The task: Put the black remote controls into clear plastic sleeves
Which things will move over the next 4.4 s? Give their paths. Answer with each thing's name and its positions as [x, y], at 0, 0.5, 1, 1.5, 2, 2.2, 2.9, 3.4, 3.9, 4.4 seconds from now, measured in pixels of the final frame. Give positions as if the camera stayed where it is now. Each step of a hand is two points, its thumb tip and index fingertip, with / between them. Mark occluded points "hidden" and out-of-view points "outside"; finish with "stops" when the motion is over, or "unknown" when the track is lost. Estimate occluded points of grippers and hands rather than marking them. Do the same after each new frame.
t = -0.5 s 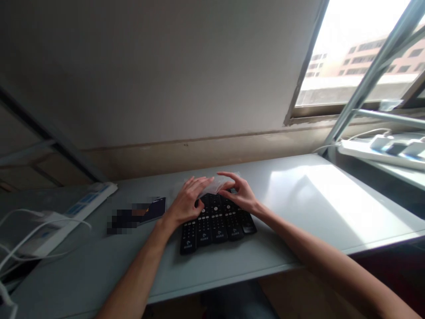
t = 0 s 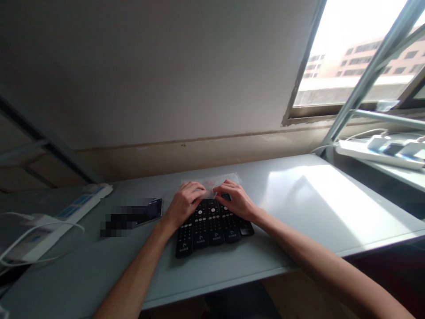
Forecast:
black remote control: [239, 218] [239, 218] [239, 218] [239, 218] [239, 218] [245, 216] [256, 199] [240, 183] [227, 191] [229, 187]
clear plastic sleeve: [199, 191] [201, 187] [191, 193] [192, 199] [194, 201] [195, 198] [198, 196] [189, 195] stops
left hand: [203, 194]/[209, 196] [186, 195]/[205, 179] [204, 200]/[215, 184] [205, 199]/[206, 199] [212, 202]/[209, 205] [209, 198]/[210, 197] [209, 195]/[216, 190] [202, 193]/[212, 189] [202, 194]/[203, 192] [206, 196]/[207, 193]
right hand: [216, 196]/[212, 197] [219, 191]/[219, 195] [213, 200]/[212, 202] [210, 210]/[205, 211] [208, 215]/[208, 220] [238, 190]/[233, 199] [266, 197]/[262, 193] [246, 156]/[248, 166] [241, 170]/[240, 179] [249, 171]/[244, 176]

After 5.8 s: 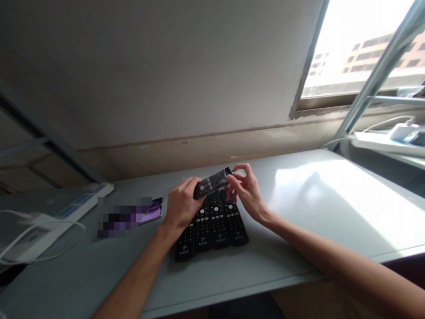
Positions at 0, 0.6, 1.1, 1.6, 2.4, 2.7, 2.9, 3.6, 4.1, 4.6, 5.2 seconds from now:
black remote control: [207, 186] [204, 185] [213, 188] [304, 193] [310, 197] stops
clear plastic sleeve: [205, 186] [211, 180] [222, 179] [297, 186] [307, 194] stops
clear plastic sleeve: hidden hidden hidden [223, 181] [219, 180] [227, 173] [228, 173] [226, 205] [211, 189] [202, 177] [181, 185]
left hand: [204, 189]/[204, 187] [203, 190]/[205, 172] [215, 195]/[214, 175] [210, 189]/[216, 190] [208, 188]/[214, 185] [216, 189]/[207, 160] [210, 186]/[200, 158] [216, 203]/[215, 207] [219, 201]/[215, 207] [212, 190]/[213, 194] [196, 178]/[200, 178]
right hand: [227, 176]/[234, 173] [240, 164]/[237, 165] [225, 176]/[222, 184] [280, 178]/[283, 168] [244, 168]/[246, 173] [246, 156]/[245, 163] [246, 156]/[245, 163] [230, 173]/[232, 179] [229, 172]/[223, 174] [214, 210]/[199, 212] [224, 187]/[214, 186]

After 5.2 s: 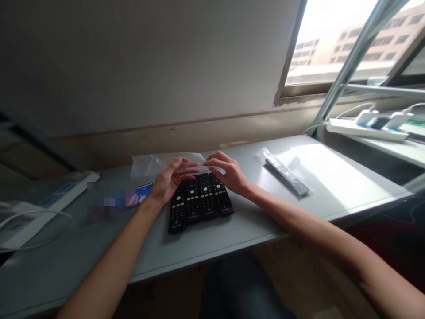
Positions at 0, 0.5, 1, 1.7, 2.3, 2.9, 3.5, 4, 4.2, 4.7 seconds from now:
black remote control: [220, 195] [220, 195] [220, 195] [220, 195] [220, 195] [220, 195] [236, 182] [221, 163] [220, 171] [220, 166]
clear plastic sleeve: [169, 165] [186, 161] [192, 165] [185, 170] [182, 177] [190, 174] [186, 177] stops
left hand: [185, 161]/[189, 162] [164, 154]/[145, 149] [187, 175]/[200, 159] [192, 178]/[203, 164] [197, 179]/[200, 178] [200, 177]/[200, 172] [198, 175]/[202, 170] [193, 172]/[198, 167] [194, 176]/[198, 172] [195, 175]/[196, 173]
right hand: [211, 169]/[202, 168] [219, 161]/[210, 161] [211, 170]/[200, 166] [207, 173]/[202, 177] [199, 190]/[189, 191] [210, 172]/[203, 170] [242, 181]/[239, 171] [238, 143]/[240, 152] [235, 153]/[237, 159] [239, 151]/[241, 158]

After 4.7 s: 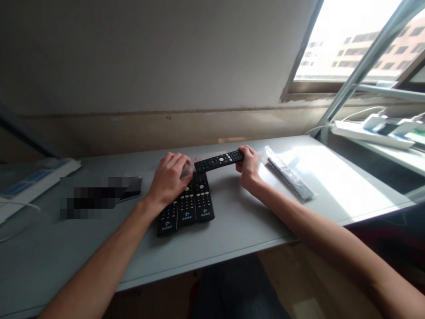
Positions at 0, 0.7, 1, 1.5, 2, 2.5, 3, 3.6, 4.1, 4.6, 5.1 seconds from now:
black remote control: [219, 161] [216, 164] [217, 164] [219, 165] [220, 164] [221, 163] [219, 163] [193, 172] [204, 151] [191, 166] [180, 175]
clear plastic sleeve: [177, 171] [176, 173] [177, 175] [177, 175] [177, 176] [177, 173] [175, 174] [175, 172] [178, 155] [179, 170] [181, 174]
left hand: [190, 170]/[191, 168] [190, 173]/[191, 169] [192, 173]/[192, 169] [194, 172]/[194, 170] [195, 173]/[197, 167] [193, 169]/[196, 163] [192, 168]/[190, 168] [193, 172]/[192, 169] [196, 168]/[189, 142] [187, 170]/[183, 166] [191, 170]/[186, 168]
right hand: [241, 146]/[243, 154] [237, 149]/[236, 151] [238, 150]/[236, 156] [240, 149]/[239, 156] [240, 151]/[240, 155] [241, 150]/[241, 154] [238, 150]/[239, 155] [211, 159]/[212, 162] [235, 140]/[242, 145] [225, 146]/[225, 152] [206, 165]/[199, 165]

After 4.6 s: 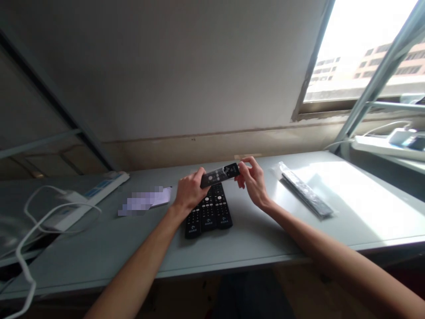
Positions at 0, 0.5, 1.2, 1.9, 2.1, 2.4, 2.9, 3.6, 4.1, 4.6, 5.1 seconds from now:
black remote control: [214, 177] [204, 185] [211, 174] [271, 179] [284, 185] [294, 195] stops
clear plastic sleeve: [205, 180] [206, 183] [218, 169] [267, 173] [279, 179] [292, 192] stops
clear plastic sleeve: hidden hidden hidden [217, 173] [217, 173] [217, 173] [216, 175] [199, 166] [206, 170] [202, 178] [201, 178]
left hand: [208, 182]/[206, 178] [212, 182]/[209, 180] [208, 181]/[208, 169] [216, 185]/[217, 187] [215, 188]/[218, 188] [216, 189]/[219, 189] [214, 188]/[219, 184] [211, 172]/[213, 163] [197, 173]/[211, 157] [210, 178]/[217, 166] [212, 177]/[212, 177]
right hand: [241, 162]/[241, 167] [226, 177]/[219, 177] [247, 155]/[245, 156] [259, 170]/[266, 154] [273, 179]/[271, 161] [269, 183]/[256, 173] [223, 182]/[216, 175] [220, 174]/[212, 169] [219, 172]/[215, 182] [217, 176]/[219, 185] [219, 183]/[214, 177]

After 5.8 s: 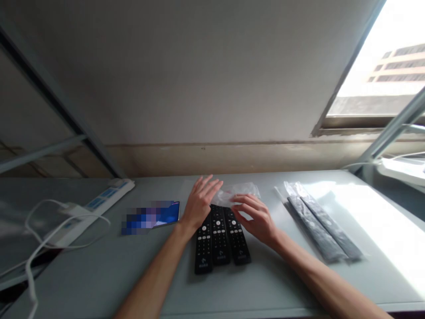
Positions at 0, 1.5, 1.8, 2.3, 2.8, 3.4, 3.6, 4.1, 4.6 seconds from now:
black remote control: [236, 235] [260, 185] [254, 204] [262, 199] [252, 190] [232, 207] [231, 207] [247, 188] [228, 198]
clear plastic sleeve: [216, 197] [212, 194] [213, 198] [218, 198] [213, 193] [208, 198] [214, 199] [228, 190] [229, 196]
left hand: [207, 198]/[224, 183] [220, 193]/[223, 189] [224, 197]/[227, 189] [225, 195]/[230, 192] [227, 198]/[226, 188] [235, 201]/[239, 198] [238, 204]/[248, 193] [225, 197]/[231, 175] [219, 195]/[222, 198]
right hand: [236, 209]/[230, 213] [275, 171]/[275, 172] [267, 187]/[268, 190] [275, 184]/[278, 186] [274, 185]/[272, 184] [247, 213]/[244, 203] [242, 215]/[240, 201] [266, 185]/[274, 182] [259, 195]/[258, 191]

